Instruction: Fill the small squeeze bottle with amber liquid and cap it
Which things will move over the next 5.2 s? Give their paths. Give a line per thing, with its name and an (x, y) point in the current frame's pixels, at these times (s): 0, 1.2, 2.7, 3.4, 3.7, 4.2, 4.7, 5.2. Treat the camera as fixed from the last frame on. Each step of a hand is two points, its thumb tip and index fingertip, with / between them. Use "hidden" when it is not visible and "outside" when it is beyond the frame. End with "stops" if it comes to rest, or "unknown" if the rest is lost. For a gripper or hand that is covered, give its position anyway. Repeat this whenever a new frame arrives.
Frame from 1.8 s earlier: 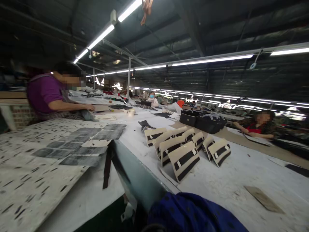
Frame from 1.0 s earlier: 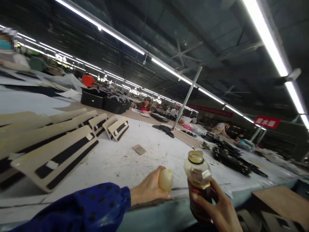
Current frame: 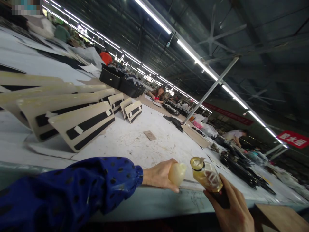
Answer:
large labeled bottle of amber liquid: (209, 179) (209, 177) (211, 174) (215, 173) (217, 173) (219, 171) stops
right hand: (209, 189)/(220, 173) (216, 184)/(225, 171) (217, 186)/(226, 169) (219, 182)/(230, 167) (222, 184)/(234, 168) (223, 180)/(236, 167) (225, 179)/(237, 164) (225, 179)/(237, 164)

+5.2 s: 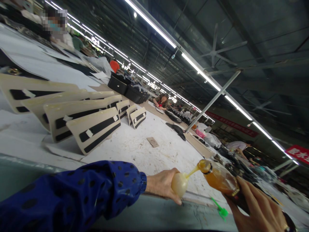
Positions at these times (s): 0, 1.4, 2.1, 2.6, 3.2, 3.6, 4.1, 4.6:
right hand: (229, 192)/(241, 177) (234, 192)/(243, 177) (234, 192)/(243, 176) (235, 192)/(245, 177) stops

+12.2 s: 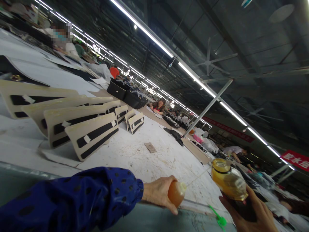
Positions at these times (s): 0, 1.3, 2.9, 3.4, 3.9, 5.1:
small translucent squeeze bottle: (176, 193) (176, 184) (165, 171) hidden hidden (165, 175)
large labeled bottle of amber liquid: (232, 186) (201, 194) (200, 177) (195, 171) stops
left hand: (181, 224)/(179, 186) (182, 207)/(178, 181) (168, 181)/(165, 167) unknown
right hand: (226, 195)/(246, 181) (202, 203)/(213, 190) (200, 179)/(201, 171) (198, 180)/(201, 173) outside/(184, 222) outside

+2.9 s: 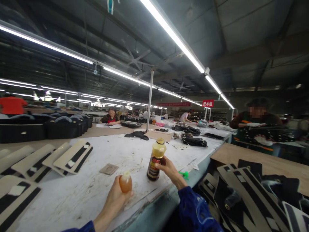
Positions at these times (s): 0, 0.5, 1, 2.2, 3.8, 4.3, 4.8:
small translucent squeeze bottle: (126, 183) hidden hidden (125, 188) (124, 185) (122, 182) (132, 188)
large labeled bottle of amber liquid: (156, 160) (152, 158) stops
green nozzle cap: (185, 175) (185, 175) (185, 175) (185, 175) hidden hidden (154, 169)
right hand: (154, 163)/(154, 156) (153, 166)/(155, 157) (155, 223)/(152, 213) (172, 225)/outside unknown

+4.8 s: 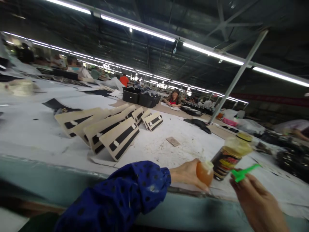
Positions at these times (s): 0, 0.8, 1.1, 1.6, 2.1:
small translucent squeeze bottle: (205, 173) (209, 186) (209, 187) (203, 176) hidden
green nozzle cap: (241, 174) (222, 170) (222, 170) hidden hidden
left hand: (213, 198)/(205, 169) (218, 212)/(218, 185) (218, 209)/(219, 186) (215, 194)/(206, 172) unknown
right hand: (243, 177)/(238, 173) (223, 172)/(218, 166) (221, 172)/(216, 166) unknown

